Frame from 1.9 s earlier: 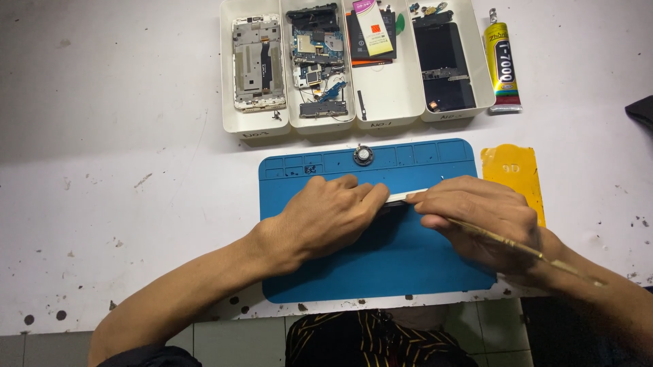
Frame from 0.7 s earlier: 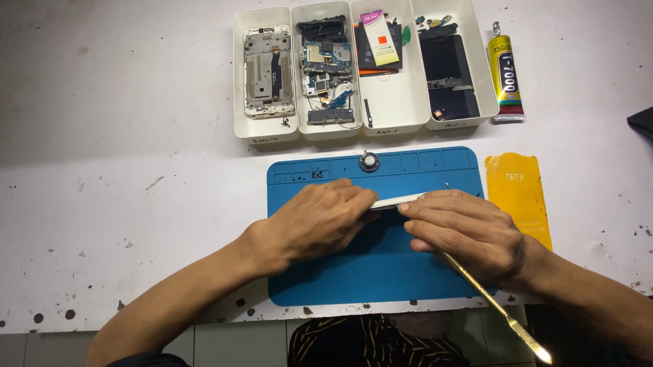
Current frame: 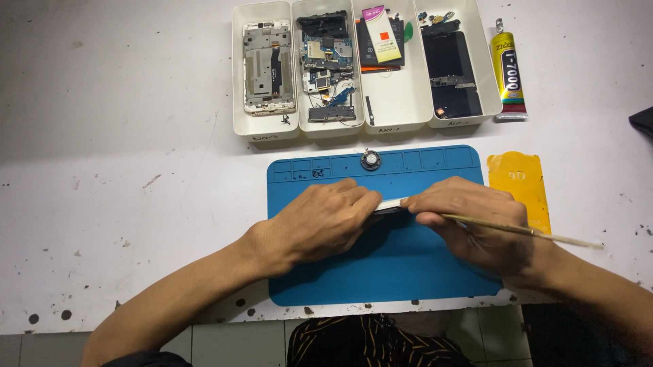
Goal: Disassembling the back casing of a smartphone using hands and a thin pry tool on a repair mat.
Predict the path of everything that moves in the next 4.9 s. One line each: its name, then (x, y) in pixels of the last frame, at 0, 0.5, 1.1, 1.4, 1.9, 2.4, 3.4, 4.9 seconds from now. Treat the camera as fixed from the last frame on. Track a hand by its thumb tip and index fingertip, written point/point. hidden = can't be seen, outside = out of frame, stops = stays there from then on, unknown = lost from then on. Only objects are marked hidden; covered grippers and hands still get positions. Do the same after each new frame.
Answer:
thin metal pry tool: (495, 225) (495, 272) (461, 288) (429, 291) (475, 262) (467, 256) (437, 291) (436, 291)
right hand: (419, 220)/(407, 212) (420, 244)/(412, 229) (403, 259)/(395, 239) (393, 259)/(384, 245) (403, 235)/(393, 224) (402, 228)/(392, 221) (382, 253)/(375, 240) (373, 252)/(366, 242)

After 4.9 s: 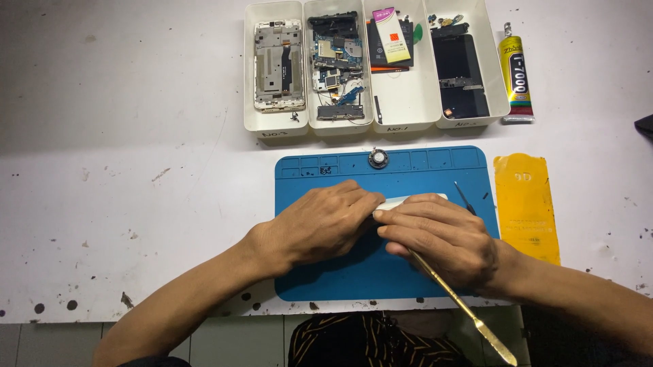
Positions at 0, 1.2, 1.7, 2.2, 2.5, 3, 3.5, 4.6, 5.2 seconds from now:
thin metal pry tool: (445, 286) (456, 277) (455, 284) (452, 280) (465, 249) (454, 277) (459, 258) (437, 265) (421, 216)
left hand: (376, 214)/(373, 211) (370, 217)/(387, 200) (367, 217)/(383, 203) (370, 220)/(383, 203) (370, 221)/(383, 204) (371, 218)/(385, 202) (370, 218)/(385, 201) (367, 219)/(384, 202) (372, 224)/(371, 214)
right hand: (383, 247)/(375, 237) (392, 244)/(381, 234) (396, 248)/(386, 239) (387, 243)/(380, 235) (391, 228)/(382, 224) (388, 240)/(381, 234) (388, 230)/(381, 226) (371, 236)/(364, 229) (369, 220)/(364, 210)

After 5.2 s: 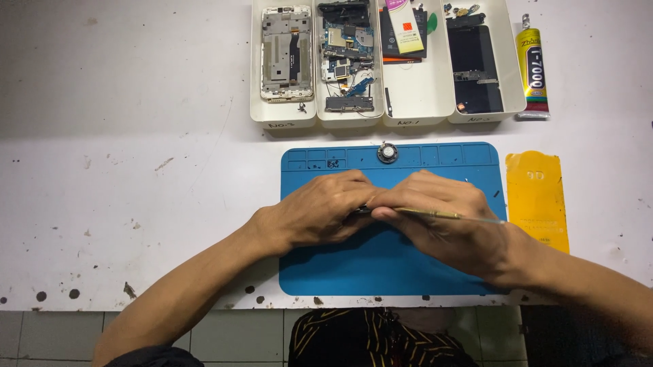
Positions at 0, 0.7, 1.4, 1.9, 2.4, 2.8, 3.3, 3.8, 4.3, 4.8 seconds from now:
white smartphone: (393, 203) (389, 203) (398, 201) (399, 201) (401, 201) (402, 201) (401, 202) (401, 206) (403, 209) (397, 215)
thin metal pry tool: (434, 214) (448, 249) (464, 279) (441, 281) (426, 287) (398, 289) (416, 282) (421, 257) (557, 224) (515, 175)
left hand: (380, 220)/(379, 210) (372, 221)/(392, 196) (373, 218)/(394, 195) (375, 216)/(396, 195) (375, 215)/(394, 193) (375, 214)/(394, 192) (377, 216)/(396, 194) (379, 225)/(399, 197) (365, 221)/(393, 199) (366, 211)/(388, 205)
right hand: (379, 216)/(374, 206) (384, 229)/(378, 214) (388, 250)/(379, 235) (378, 255)/(369, 239) (372, 257)/(364, 241) (367, 257)/(356, 246) (366, 246)/(357, 234) (366, 232)/(359, 230) (471, 219)/(462, 211) (510, 206)/(499, 166)

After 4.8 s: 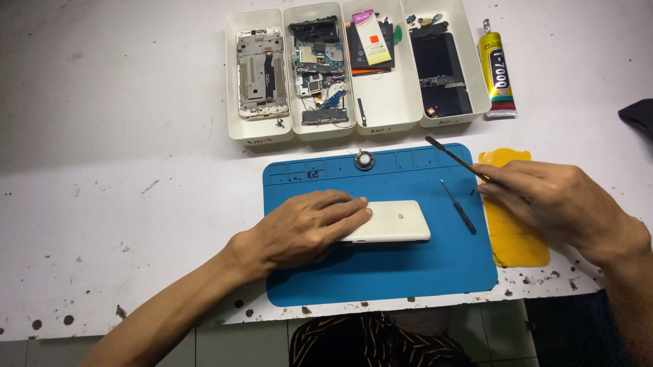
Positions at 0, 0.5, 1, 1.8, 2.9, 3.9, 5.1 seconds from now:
thin metal pry tool: (482, 175) (459, 177) (445, 160) stops
left hand: (346, 220)/(366, 213) (341, 223)/(366, 212) (347, 215)/(362, 204) (336, 250)/(352, 213) (335, 244)/(341, 213) (335, 244)/(341, 213) (349, 247)/(360, 225)
right hand: (488, 205)/(473, 167) (465, 203)/(462, 182) (403, 241)/(382, 195) (412, 251)/(388, 196) (403, 248)/(389, 206) stops

